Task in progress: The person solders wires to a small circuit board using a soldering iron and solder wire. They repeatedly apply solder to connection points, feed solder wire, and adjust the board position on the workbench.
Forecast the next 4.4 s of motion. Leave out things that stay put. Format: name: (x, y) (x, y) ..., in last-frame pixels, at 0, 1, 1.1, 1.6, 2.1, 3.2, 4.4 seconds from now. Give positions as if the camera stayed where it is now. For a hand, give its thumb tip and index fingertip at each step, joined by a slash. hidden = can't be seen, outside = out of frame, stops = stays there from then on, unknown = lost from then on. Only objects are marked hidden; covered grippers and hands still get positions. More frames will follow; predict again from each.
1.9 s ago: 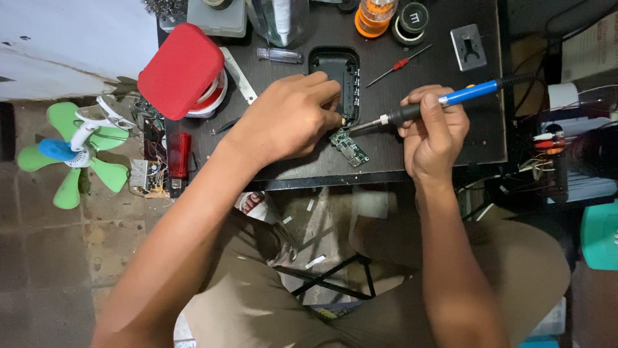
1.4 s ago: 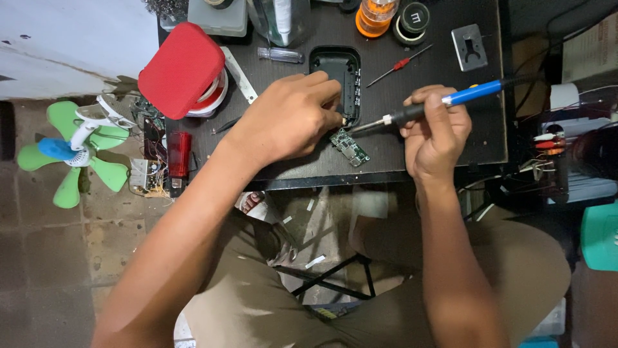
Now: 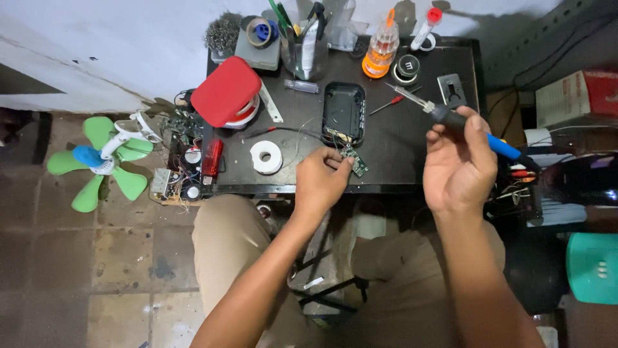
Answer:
blue and black soldering iron: (456, 122) (443, 131) (442, 132) (442, 131) (434, 129) (430, 127) (427, 136)
small green circuit board: (354, 161) (336, 148) (337, 145) (340, 150) (342, 143) (345, 135) (348, 143)
black cable with red band: (293, 130) (293, 130) (293, 130) (293, 130) (293, 130) (293, 130) (260, 124)
left hand: (349, 160)/(341, 161) (330, 146)/(324, 152) (332, 144)/(323, 154) (341, 158)/(326, 157) (335, 138)/(335, 142) (331, 117)/(332, 107) (337, 119)/(342, 127)
right hand: (477, 119)/(463, 111) (464, 135)/(449, 127) (464, 135)/(447, 127) (457, 129)/(445, 122) (450, 126)/(439, 118) (435, 124)/(434, 116) (428, 134)/(426, 125)

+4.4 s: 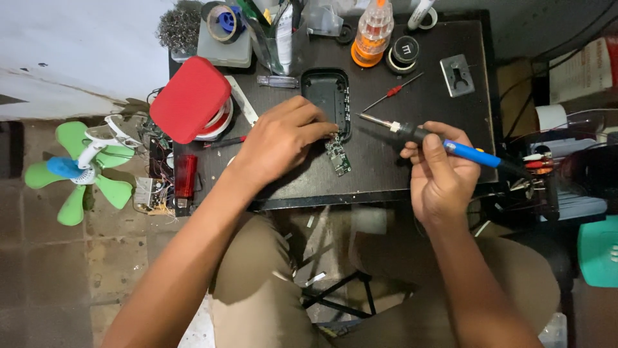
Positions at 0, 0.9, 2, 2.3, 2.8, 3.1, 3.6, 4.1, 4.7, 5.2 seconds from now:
blue and black soldering iron: (430, 139) (427, 135) (400, 136) (413, 127) (409, 128) (404, 131) stops
black cable with red band: (234, 141) (230, 153) (268, 133) (268, 137) stops
left hand: (324, 126)/(331, 134) (316, 145)/(323, 144) (314, 147)/(309, 137) (315, 146)/(311, 138) (317, 147)/(315, 139) (321, 146)/(317, 138) (321, 147)/(317, 139) stops
right hand: (431, 138)/(428, 126) (428, 136)/(429, 124) (404, 137)/(407, 126) (426, 125)/(420, 116) (420, 125)/(412, 116) (416, 127)/(407, 118) stops

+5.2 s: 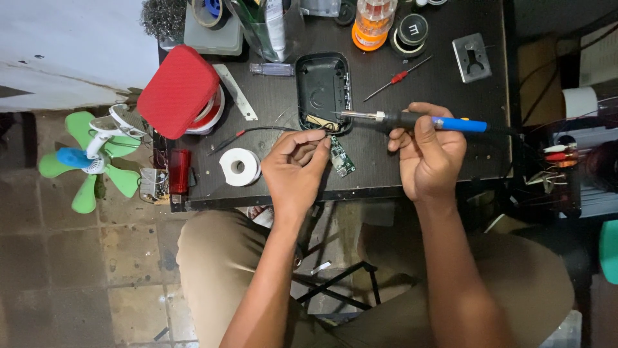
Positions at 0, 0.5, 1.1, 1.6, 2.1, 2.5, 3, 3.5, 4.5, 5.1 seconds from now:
blue and black soldering iron: (409, 120) (412, 119) (427, 116) (420, 112) (414, 102) (409, 102) (403, 102) stops
small green circuit board: (342, 158) (342, 158) (339, 160) (336, 164) (337, 169) stops
left hand: (326, 141)/(320, 133) (326, 141)/(319, 131) (325, 142)/(317, 130) (326, 145)/(318, 133) (331, 150)/(323, 137) stops
right hand: (424, 117)/(412, 106) (428, 116)/(414, 105) (452, 111)/(428, 104) (453, 93)/(420, 97) (438, 75)/(408, 91) (431, 76)/(403, 91) (418, 78)/(395, 97) stops

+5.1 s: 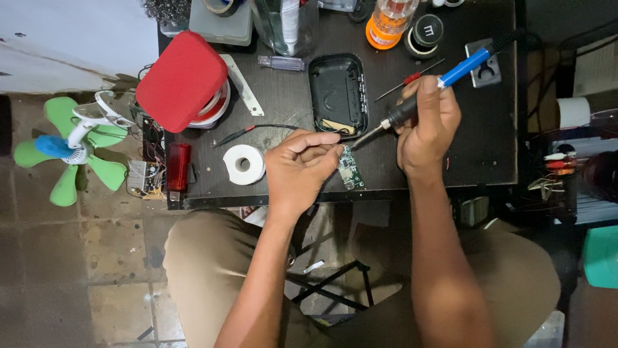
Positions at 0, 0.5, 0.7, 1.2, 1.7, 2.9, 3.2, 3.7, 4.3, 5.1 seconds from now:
blue and black soldering iron: (417, 101) (417, 101) (416, 102) (418, 102) (417, 101) (420, 102) (422, 101) (433, 96) (430, 98) (566, 110)
small green circuit board: (351, 169) (349, 169) (350, 169) (350, 170) (350, 170) (349, 170) (349, 170) (352, 169) (352, 163) (392, 189)
black cable with red band: (282, 126) (282, 126) (281, 126) (282, 125) (282, 125) (281, 126) (281, 126) (284, 125) (284, 125) (302, 133)
left hand: (342, 148)/(334, 136) (340, 149)/(333, 136) (341, 149)/(334, 136) (341, 149)/(334, 137) (340, 149)/(333, 136) (341, 149)/(333, 137) (341, 149)/(333, 136) (342, 150)/(335, 137) (343, 149)/(337, 137) (325, 152)/(332, 141)
right hand: (436, 77)/(411, 96) (436, 79)/(410, 96) (435, 78)/(410, 96) (440, 78)/(411, 95) (441, 78)/(412, 95) (448, 78)/(414, 95) (451, 77)/(417, 92) (456, 74)/(420, 93) (457, 75)/(421, 92) (547, 104)/(543, 92)

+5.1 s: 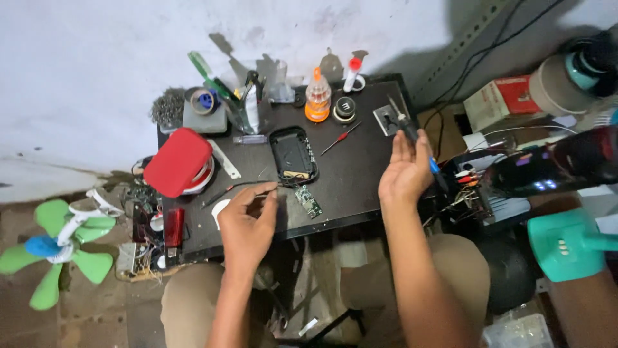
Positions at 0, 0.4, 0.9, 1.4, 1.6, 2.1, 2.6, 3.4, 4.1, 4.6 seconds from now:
small green circuit board: (308, 202) (308, 202) (308, 202) (308, 202) (308, 202) (308, 202) (306, 204) (291, 165) (299, 159) (300, 159)
black cable with red band: (251, 183) (255, 189) (257, 181) (253, 177) (253, 176) (244, 179) (232, 187) (229, 189) stops
left hand: (271, 194)/(275, 185) (269, 197)/(272, 186) (290, 189)/(291, 182) (290, 182)/(292, 177) (291, 182)/(292, 175) (288, 180)/(289, 173) (283, 182)/(286, 176) (298, 175)/(293, 160) (297, 168)/(298, 163) (298, 170)/(297, 161)
right hand: (422, 138)/(419, 132) (412, 142)/(409, 137) (415, 133)/(401, 135) (419, 139)/(403, 137) (419, 141)/(401, 138) (409, 143)/(391, 148) (307, 204)/(323, 185) (325, 168)/(316, 153) stops

